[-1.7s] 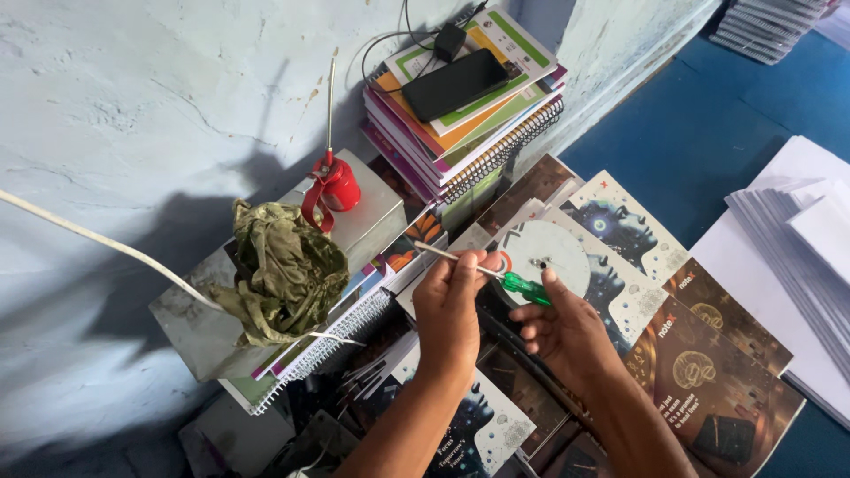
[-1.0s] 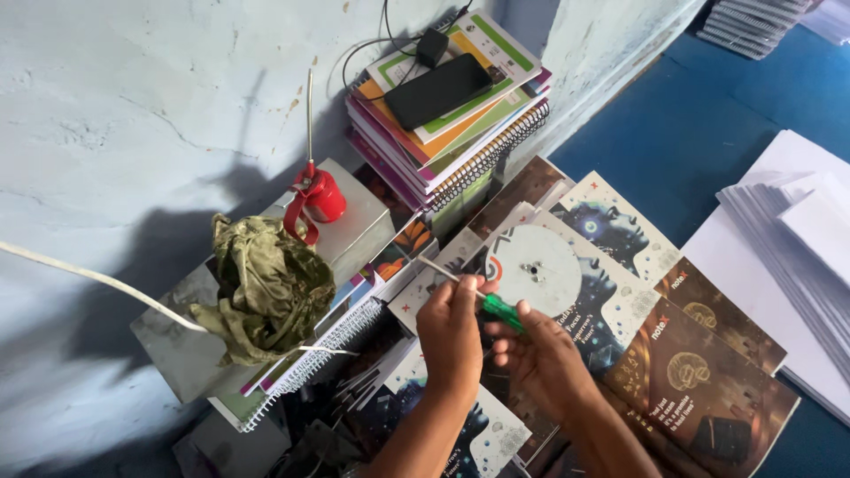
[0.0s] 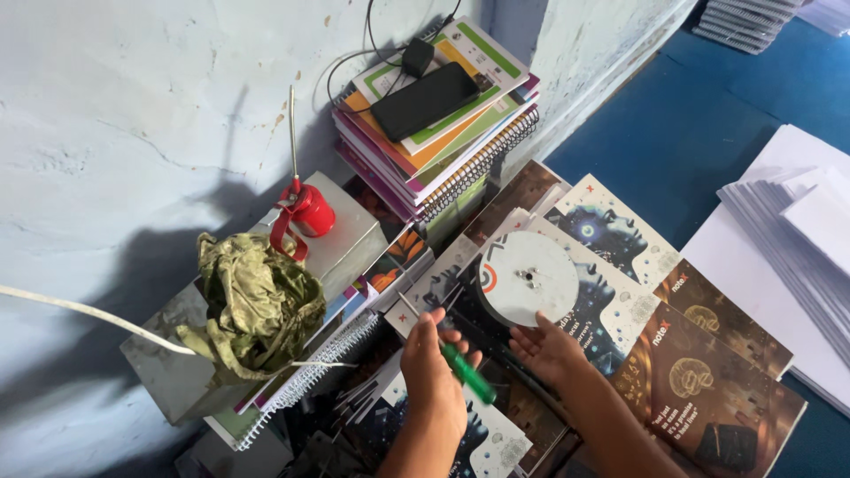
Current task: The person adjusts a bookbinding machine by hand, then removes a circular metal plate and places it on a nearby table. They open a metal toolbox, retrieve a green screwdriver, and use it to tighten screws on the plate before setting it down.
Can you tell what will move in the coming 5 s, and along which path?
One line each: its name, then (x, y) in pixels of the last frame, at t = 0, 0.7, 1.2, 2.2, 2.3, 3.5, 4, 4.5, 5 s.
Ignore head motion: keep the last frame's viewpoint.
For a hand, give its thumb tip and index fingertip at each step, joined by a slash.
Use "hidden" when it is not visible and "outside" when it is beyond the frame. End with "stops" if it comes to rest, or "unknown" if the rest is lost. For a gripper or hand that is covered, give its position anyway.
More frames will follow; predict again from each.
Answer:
green-handled screwdriver: (448, 349) (499, 364) (652, 432) outside outside outside outside outside outside
round gray metal plate: (529, 279) (590, 262) outside hidden hidden hidden hidden hidden hidden
left hand: (425, 319)/(444, 313) (492, 293)/(504, 313) (702, 321)/(671, 322) outside outside unknown
right hand: (540, 314)/(528, 324) (603, 302)/(586, 300) outside/(811, 314) outside outside unknown

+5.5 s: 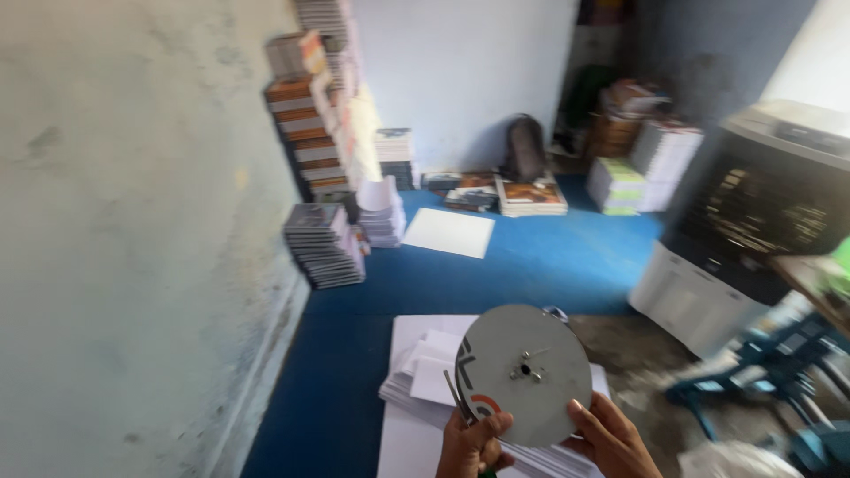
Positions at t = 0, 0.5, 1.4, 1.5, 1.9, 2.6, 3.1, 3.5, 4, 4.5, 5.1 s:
green-handled screwdriver: (470, 425) (435, 363) (380, 465) outside outside outside outside outside outside outside outside
round gray metal plate: (523, 374) (461, 306) (354, 378) (332, 418) outside outside outside outside outside outside outside
left hand: (505, 416)/(494, 403) (456, 336)/(444, 334) (374, 420)/(357, 427) (354, 467)/(338, 467) outside outside outside outside outside outside outside
right hand: (577, 401)/(564, 397) (506, 314)/(498, 320) (397, 354)/(389, 362) (377, 388)/(366, 394) outside outside outside outside outside outside outside

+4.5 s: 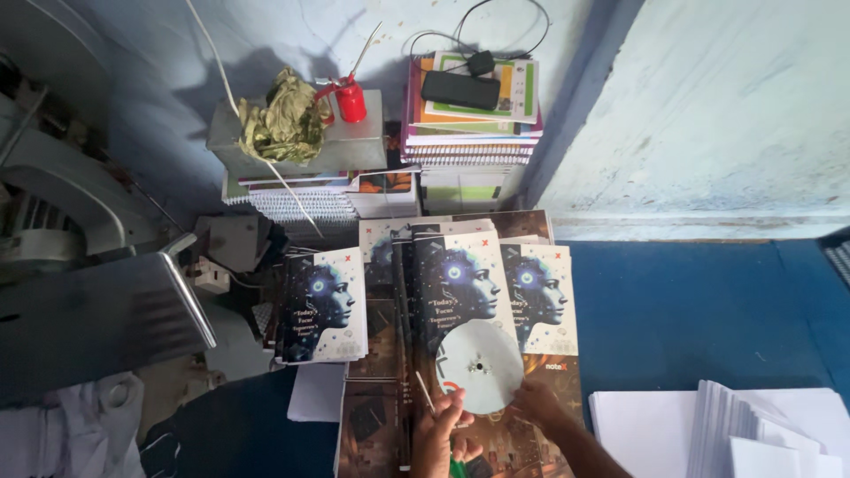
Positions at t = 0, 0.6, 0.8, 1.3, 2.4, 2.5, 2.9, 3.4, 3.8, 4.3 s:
green-handled screwdriver: (440, 428) (532, 372) (587, 355) (812, 381) outside outside outside outside outside outside
left hand: (456, 402)/(462, 398) (498, 321)/(542, 346) (552, 305)/(595, 326) (844, 338)/outside outside outside outside outside outside outside
right hand: (507, 397)/(505, 389) (573, 364)/(553, 355) (631, 371)/(604, 354) (841, 426)/(785, 417) outside outside outside outside outside outside

